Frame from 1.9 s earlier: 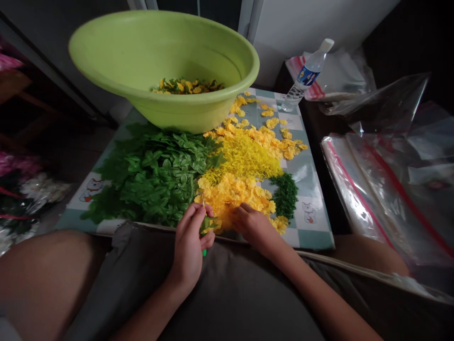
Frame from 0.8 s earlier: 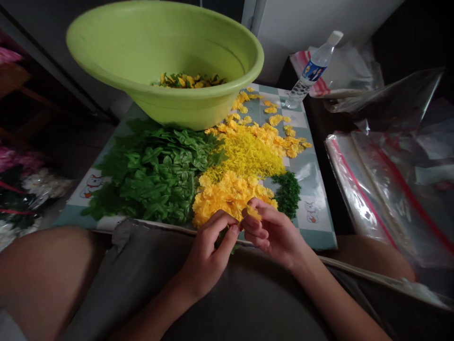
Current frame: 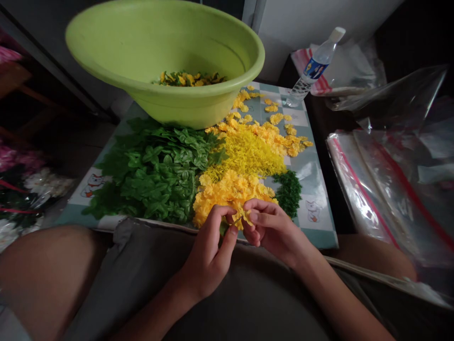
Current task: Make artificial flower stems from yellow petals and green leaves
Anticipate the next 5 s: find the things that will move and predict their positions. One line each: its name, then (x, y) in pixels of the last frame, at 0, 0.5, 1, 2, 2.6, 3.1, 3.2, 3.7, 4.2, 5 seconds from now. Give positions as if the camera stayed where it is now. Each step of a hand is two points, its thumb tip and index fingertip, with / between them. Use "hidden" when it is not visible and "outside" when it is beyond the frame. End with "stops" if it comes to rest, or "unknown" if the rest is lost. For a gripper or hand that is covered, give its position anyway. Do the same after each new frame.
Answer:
green-handled needle with stacked flower parts: (226, 227) (228, 233) (203, 223) (215, 225) (225, 230) (225, 233) (225, 233) (224, 232) (224, 234) (222, 243)
yellow fabric petal: (240, 217) (232, 231) hidden hidden hidden hidden hidden hidden hidden hidden
yellow fabric petal: hidden hidden hidden hidden (252, 207) (245, 214) (245, 216) (244, 215) (243, 218) (230, 236)
left hand: (234, 225)/(238, 218) (236, 236)/(243, 215) (201, 204)/(208, 212) (216, 209)/(221, 217) (229, 217)/(235, 228) (236, 224)/(245, 232) (236, 224)/(244, 231) (232, 223)/(239, 230) (234, 226)/(241, 234) (242, 236)/(250, 228)
right hand: (249, 217)/(243, 209) (232, 237)/(231, 230) (250, 220)/(244, 217) (245, 218)/(242, 224) (255, 206)/(256, 207) (250, 216)/(249, 214) (250, 217)/(247, 214) (250, 211)/(246, 211) (250, 217)/(248, 212) (233, 240)/(237, 235)

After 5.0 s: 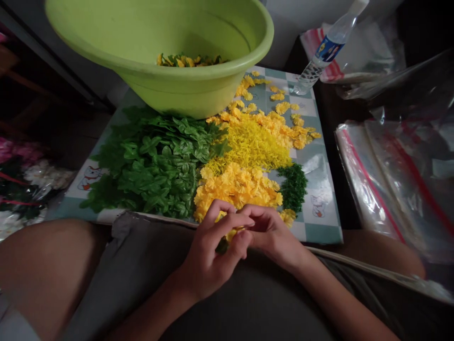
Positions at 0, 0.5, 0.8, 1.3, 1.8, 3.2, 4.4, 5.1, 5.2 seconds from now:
green-handled needle with stacked flower parts: (225, 241) (214, 221) (205, 223) (202, 226) (219, 229) (235, 232) (246, 250) (244, 231) (244, 230)
green fabric leaf: hidden hidden hidden hidden (253, 186) (248, 222) (248, 252) hidden hidden
left hand: (246, 234)/(255, 225) (214, 204)/(219, 211) (204, 205)/(210, 212) (200, 207)/(203, 218) (221, 212)/(222, 221) (245, 227)/(242, 212) (273, 263)/(263, 222) (242, 214)/(241, 223) (241, 212)/(240, 222)
right hand: (236, 238)/(241, 232) (262, 182)/(256, 183) (226, 160)/(218, 159) (219, 146)/(216, 155) (257, 192)/(265, 210) (267, 231)/(258, 236) (255, 246)/(254, 236) (289, 191)/(281, 192) (285, 192)/(278, 193)

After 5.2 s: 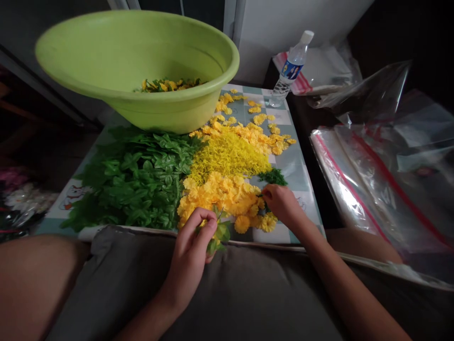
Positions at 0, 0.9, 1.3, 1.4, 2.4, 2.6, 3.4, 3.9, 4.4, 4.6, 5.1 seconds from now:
green-handled needle with stacked flower parts: (218, 236) (220, 241) (221, 243) (221, 242) (221, 247) (222, 248) (219, 247) (215, 254) (209, 258) (212, 254) (207, 235)
small green plastic cap: hidden hidden hidden hidden (235, 227) (238, 224) (225, 235) hidden hidden hidden hidden
left hand: (215, 219)/(216, 228) (222, 224)/(221, 231) (223, 226)/(222, 233) (224, 226)/(221, 233) (224, 235)/(226, 241) (225, 235)/(227, 242) (224, 233)/(228, 237) (222, 238)/(220, 240) (215, 247)/(209, 243) (216, 239)/(216, 237) (206, 220)/(207, 221)
right hand: (267, 197)/(261, 198) (269, 194)/(263, 194) (267, 191)/(263, 193) (260, 193)/(259, 195) (239, 228)/(235, 222) (240, 228)/(236, 222) (227, 239)/(225, 233) (220, 251)/(227, 243) (215, 262)/(223, 249) (223, 239)/(225, 239) (251, 180)/(247, 182)

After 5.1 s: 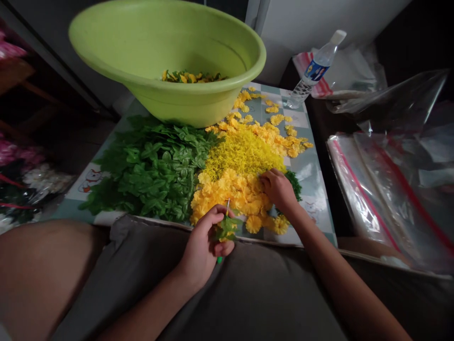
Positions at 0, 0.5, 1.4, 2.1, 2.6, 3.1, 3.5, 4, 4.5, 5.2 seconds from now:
green-handled needle with stacked flower parts: (226, 229) (226, 227) (238, 243) (237, 242) (231, 229) (229, 231) (231, 232) (230, 232) (237, 239) (234, 236)
small yellow stamen: hidden (264, 170) (245, 214) (244, 221) (233, 205) (233, 207) (234, 206) (235, 207) hidden hidden
yellow fabric petal: hidden hidden hidden hidden hidden hidden hidden (259, 196) (249, 207) (245, 221)
left hand: (225, 214)/(226, 215) (222, 207)/(231, 215) (245, 222)/(248, 228) (244, 217)/(245, 224) (235, 207)/(238, 212) (234, 209)/(238, 213) (235, 210)/(240, 215) (236, 210)/(240, 215) (245, 218)/(245, 223) (241, 219)/(242, 224)
right hand: (266, 180)/(260, 181) (270, 176)/(262, 173) (247, 207)/(244, 207) (247, 218)/(245, 219) (258, 229)/(254, 223) (258, 211)/(256, 217) (257, 199)/(262, 207) (262, 192)/(266, 196) (254, 211)/(252, 204) (256, 221)/(249, 231)

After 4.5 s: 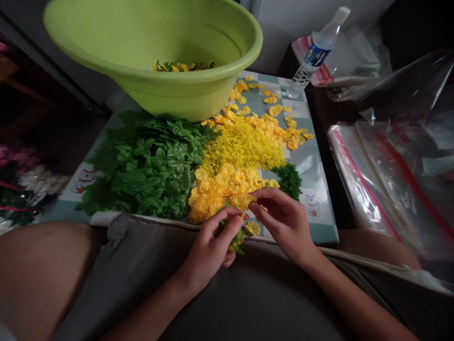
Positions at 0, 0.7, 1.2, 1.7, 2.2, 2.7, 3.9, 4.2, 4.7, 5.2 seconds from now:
green-handled needle with stacked flower parts: (235, 236) (232, 233) (233, 238) (230, 235) (226, 230) (230, 233) (223, 225) (224, 228) (225, 231) (228, 230)
yellow fabric petal: (246, 203) (243, 218) (243, 222) (240, 226) (233, 216) hidden hidden hidden hidden hidden
yellow fabric petal: hidden hidden hidden hidden hidden (247, 201) (231, 217) (236, 218) (234, 220) (233, 222)
left hand: (243, 214)/(243, 219) (239, 216)/(240, 221) (242, 220)/(240, 224) (240, 231)/(242, 213) (229, 211)/(234, 217) (238, 216)/(242, 221) (236, 221)/(231, 200) (231, 219)/(238, 218) (232, 214)/(237, 224) (233, 214)/(239, 215)
right hand: (252, 207)/(250, 200) (255, 217)/(247, 229) (245, 220)/(243, 218) (242, 235)/(240, 229) (260, 221)/(258, 218) (254, 201)/(258, 205) (245, 219)/(236, 224) (245, 221)/(234, 228) (242, 223)/(233, 230) (248, 212)/(245, 226)

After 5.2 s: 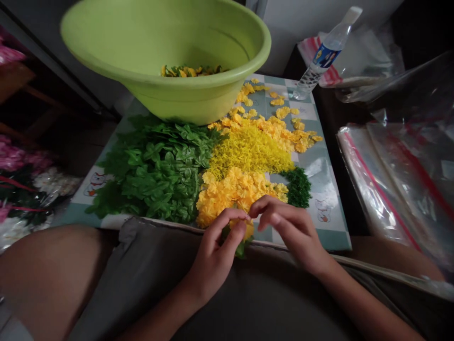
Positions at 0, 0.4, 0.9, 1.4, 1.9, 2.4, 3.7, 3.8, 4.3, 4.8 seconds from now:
green-handled needle with stacked flower parts: (240, 236) (227, 237) (218, 235) (240, 245) (242, 247) (245, 251) (236, 232) (238, 232) (239, 232) (242, 235)
green fabric leaf: hidden hidden (221, 164) (263, 229) (261, 238) (249, 250) hidden hidden hidden hidden
small green plastic cap: hidden hidden hidden hidden hidden hidden hidden hidden (260, 215) (253, 225)
left hand: (245, 220)/(251, 221) (229, 217)/(232, 227) (220, 212)/(225, 222) (252, 234)/(257, 247) (255, 239)/(258, 247) (261, 259)/(264, 228) (241, 219)/(248, 227) (243, 219)/(248, 226) (248, 223)/(252, 233) (248, 225)/(252, 231)
right hand: (262, 218)/(258, 233) (215, 166)/(213, 164) (221, 159)/(230, 168) (269, 227)/(275, 221) (269, 244)/(268, 231) (260, 255)/(260, 245) (268, 189)/(270, 192) (264, 193)/(267, 194) (263, 221)/(264, 214) (255, 230)/(257, 224)

